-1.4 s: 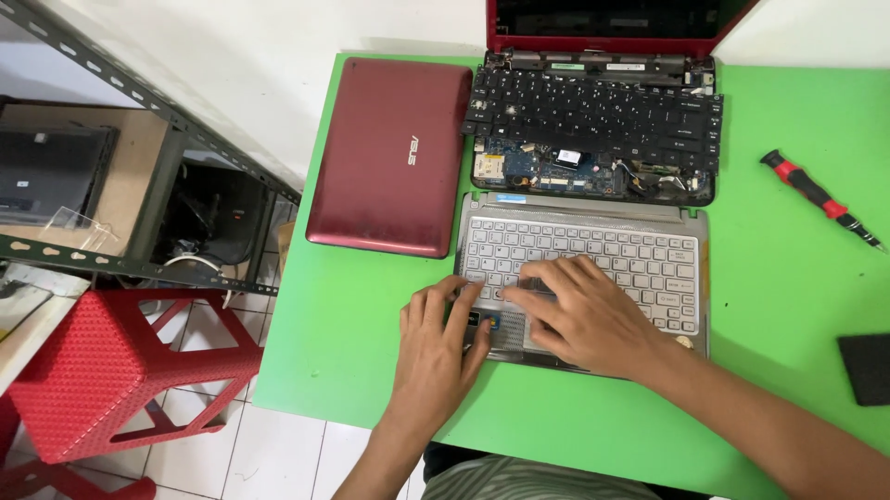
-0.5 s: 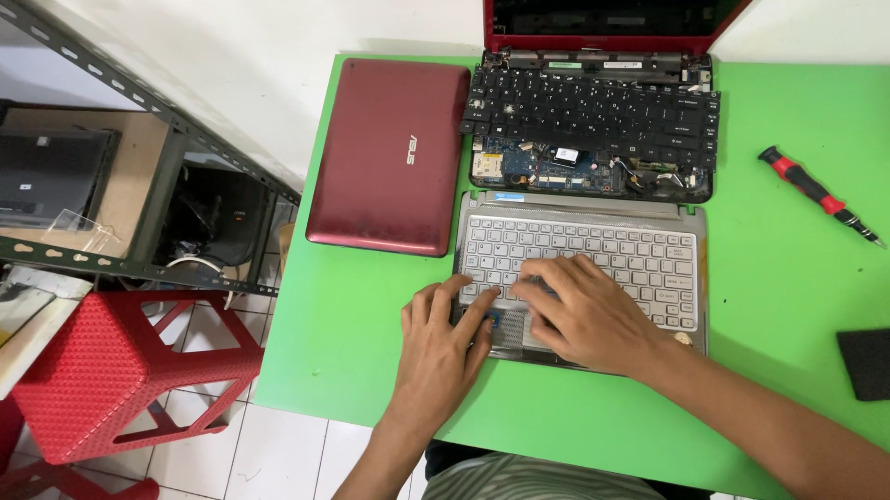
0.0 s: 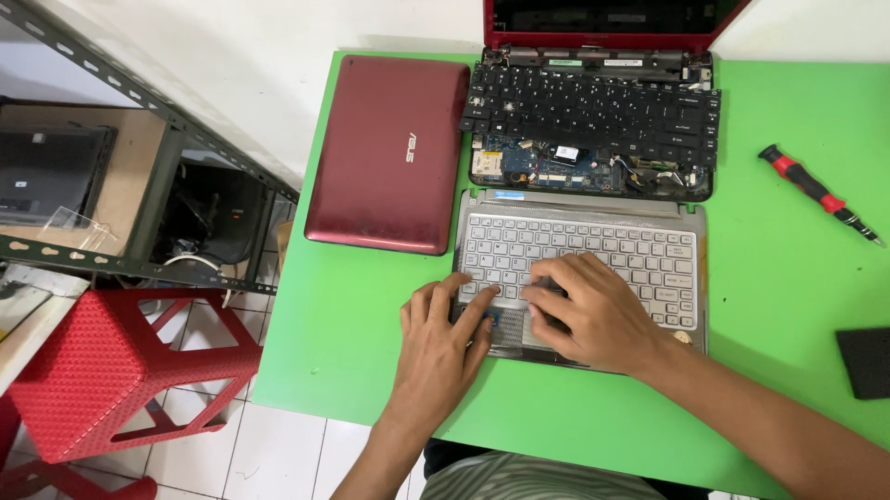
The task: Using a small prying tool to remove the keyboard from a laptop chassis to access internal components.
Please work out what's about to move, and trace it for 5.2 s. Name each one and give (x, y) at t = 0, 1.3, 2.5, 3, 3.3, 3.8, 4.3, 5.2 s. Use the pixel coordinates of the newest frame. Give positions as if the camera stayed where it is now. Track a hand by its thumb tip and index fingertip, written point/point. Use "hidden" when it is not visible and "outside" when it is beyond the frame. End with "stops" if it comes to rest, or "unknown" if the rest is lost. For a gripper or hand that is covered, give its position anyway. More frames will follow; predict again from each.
small black cloth: (553, 297) (601, 302) (665, 282) (687, 266) (686, 270) (635, 302) (685, 269) (685, 266)
left hand: (487, 320)/(492, 288) (487, 323)/(496, 293) (579, 300)/(588, 237) (571, 281)/(575, 233) (559, 262)/(563, 228) (558, 262)/(562, 232) (554, 264)/(558, 224) (555, 266)/(571, 228)
right hand: (533, 305)/(528, 296) (576, 294)/(582, 304) (638, 282)/(647, 253) (665, 252)/(680, 253) (663, 257)/(667, 254) (610, 322)/(596, 289) (662, 259)/(661, 243) (670, 256)/(668, 245)

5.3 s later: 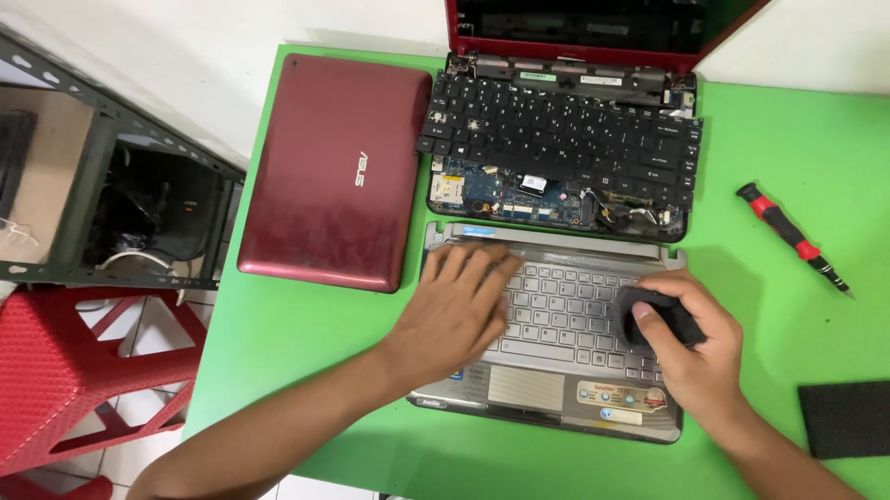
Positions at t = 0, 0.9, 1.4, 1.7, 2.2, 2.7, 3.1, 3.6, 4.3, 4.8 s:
silver laptop top case with keyboard: (549, 326) (554, 335) (576, 340) (574, 340) (569, 336) (559, 333) (559, 332) (555, 333) (543, 321) (543, 321)
small black cloth: (655, 317) (700, 323) (627, 408) (628, 404) (628, 397) (618, 371) (592, 351) (587, 345) (612, 344) (602, 345)
left hand: (506, 302)/(520, 262) (500, 349)/(474, 235) (484, 317)/(464, 267) (450, 308)/(463, 266) (445, 306)/(463, 260) (460, 282)/(467, 244) (472, 270)/(474, 241) (524, 448)/(544, 324) (485, 422)/(519, 301) (500, 425)/(535, 331)
right hand: (641, 303)/(640, 293) (706, 302)/(706, 292) (633, 425)/(618, 388) (635, 423)/(619, 386) (637, 408)/(621, 376) (604, 364)/(596, 336) (582, 350)/(573, 314) (581, 341)/(577, 306) (599, 333)/(597, 320) (592, 332)/(590, 321)

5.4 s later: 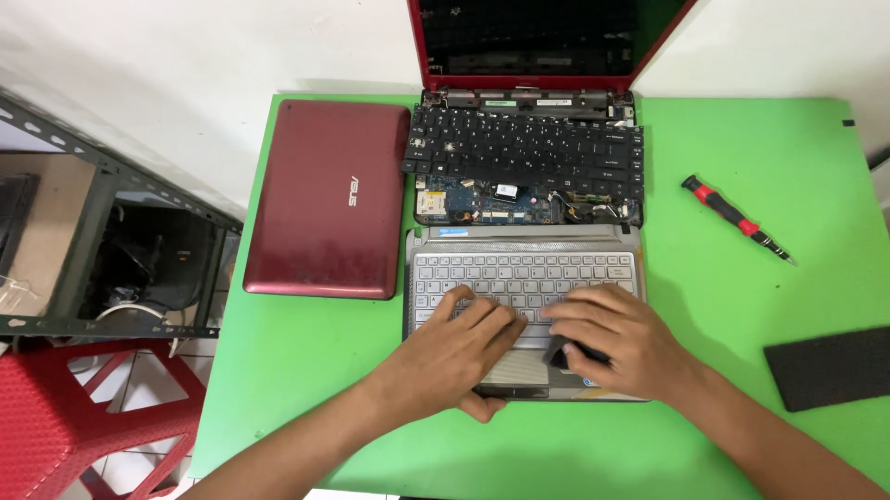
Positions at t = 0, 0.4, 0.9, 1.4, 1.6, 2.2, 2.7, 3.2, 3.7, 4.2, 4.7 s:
small black cloth: (570, 353) (564, 353) (564, 355) (570, 350) (579, 351) (593, 344) (618, 341) (620, 344) (634, 339) stops
left hand: (498, 414)/(517, 317) (499, 417)/(518, 318) (501, 415)/(525, 319) (500, 409)/(520, 330) (501, 408)/(521, 325) (501, 405)/(523, 324) (535, 392)/(537, 323) (533, 376)/(538, 318) (521, 355)/(530, 316) stops
right hand: (561, 343)/(551, 331) (558, 347)/(547, 331) (557, 347)/(550, 333) (561, 338)/(552, 328) (570, 339)/(566, 331) (584, 328)/(581, 326) (600, 326)/(596, 326) (605, 326)/(591, 324) (623, 318)/(609, 322) (621, 317)/(613, 316) (623, 319)/(619, 319)

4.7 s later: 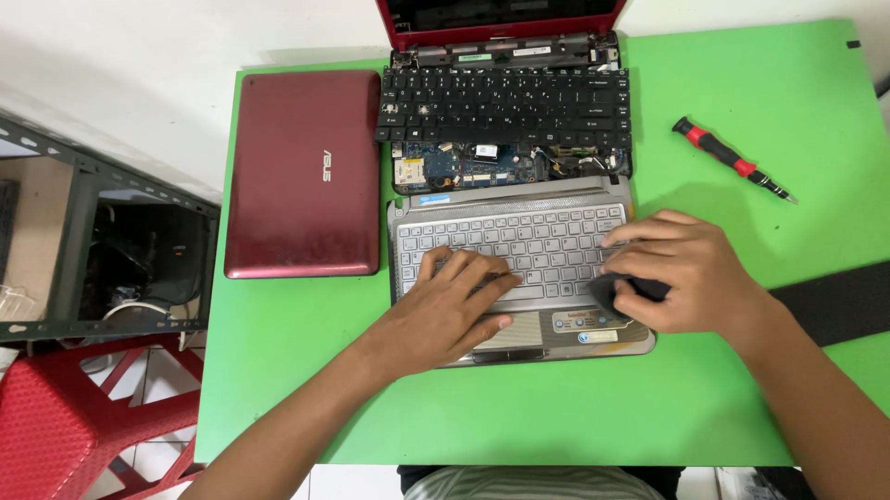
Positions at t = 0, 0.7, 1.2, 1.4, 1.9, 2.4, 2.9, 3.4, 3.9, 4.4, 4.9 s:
small black cloth: (622, 290) (631, 284) (633, 279) (631, 281) (624, 286) (611, 296) (603, 297) (601, 299) (609, 293) (602, 299) (598, 303)
left hand: (510, 321)/(517, 281) (509, 321)/(516, 280) (509, 321)/(516, 281) (509, 323)/(516, 282) (508, 314)/(512, 289) (510, 317)/(512, 289) (512, 321)/(526, 287) (505, 313)/(511, 277) (502, 312)/(510, 280) (501, 312)/(508, 279) (504, 312)/(507, 303)
right hand: (613, 274)/(609, 274) (627, 267)/(635, 273) (630, 258)/(635, 264) (629, 263)/(631, 267) (622, 267)/(622, 269) (606, 279)/(608, 281) (596, 281)/(595, 281) (592, 284)/(587, 280) (600, 275)/(595, 275) (591, 283)/(587, 282) (589, 288)/(589, 290)

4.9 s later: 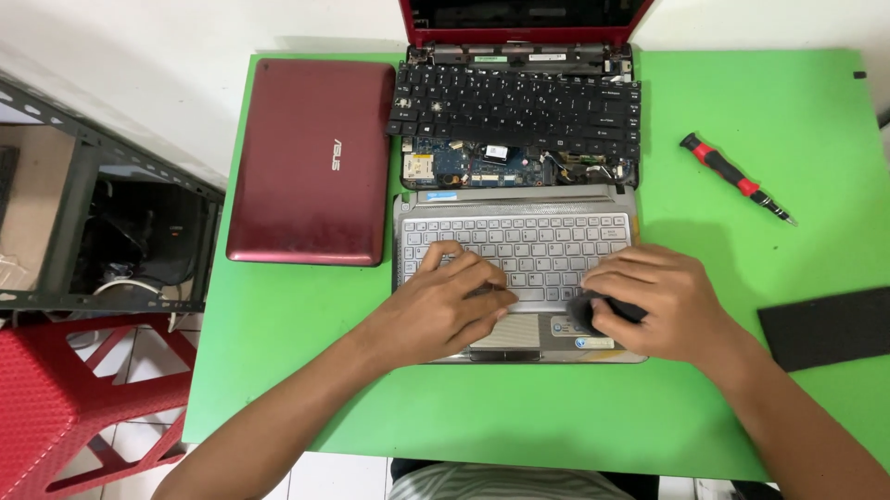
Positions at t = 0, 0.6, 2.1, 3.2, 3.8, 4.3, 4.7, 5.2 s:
small black cloth: (598, 310) (620, 301) (634, 285) (560, 291) (612, 264) (572, 303) (575, 301) (582, 302)
black laptop keyboard: (515, 110) (515, 110) (515, 110) (515, 110) (515, 110) (515, 110) (517, 112) (519, 79)
left hand: (506, 313)/(508, 304) (508, 312)/(505, 307) (507, 321)/(512, 295) (477, 279)/(484, 231) (494, 342)/(485, 230) (476, 249)/(475, 203) (517, 164)/(508, 84) (503, 96)/(522, 71)
right hand: (590, 295)/(590, 297) (612, 288)/(613, 292) (632, 278)/(629, 271) (573, 281)/(568, 272) (605, 260)/(593, 245) (566, 294)/(557, 288) stops

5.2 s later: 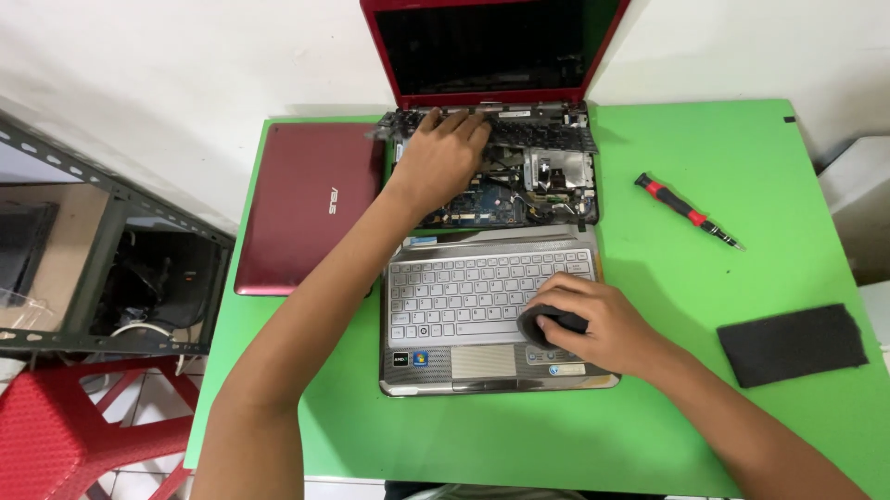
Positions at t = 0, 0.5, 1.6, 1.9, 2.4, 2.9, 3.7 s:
small black cloth: (547, 324) (658, 245) (549, 283) (550, 291) (554, 288) (584, 276) (565, 285)
black laptop keyboard: (485, 133) (509, 193) (493, 315) (492, 317) (494, 316) (498, 311) (498, 320)
left hand: (474, 148)/(489, 127) (418, 215)/(486, 172) (483, 287)/(470, 244) (476, 291)/(471, 257) (479, 292)/(464, 259) (478, 281)/(470, 243) (478, 288)/(470, 261)
right hand: (538, 318)/(529, 309) (634, 237)/(627, 220) (545, 291)/(534, 253) (546, 292)/(538, 263) (550, 286)/(545, 261) (580, 260)/(568, 252) (564, 270)/(562, 259)

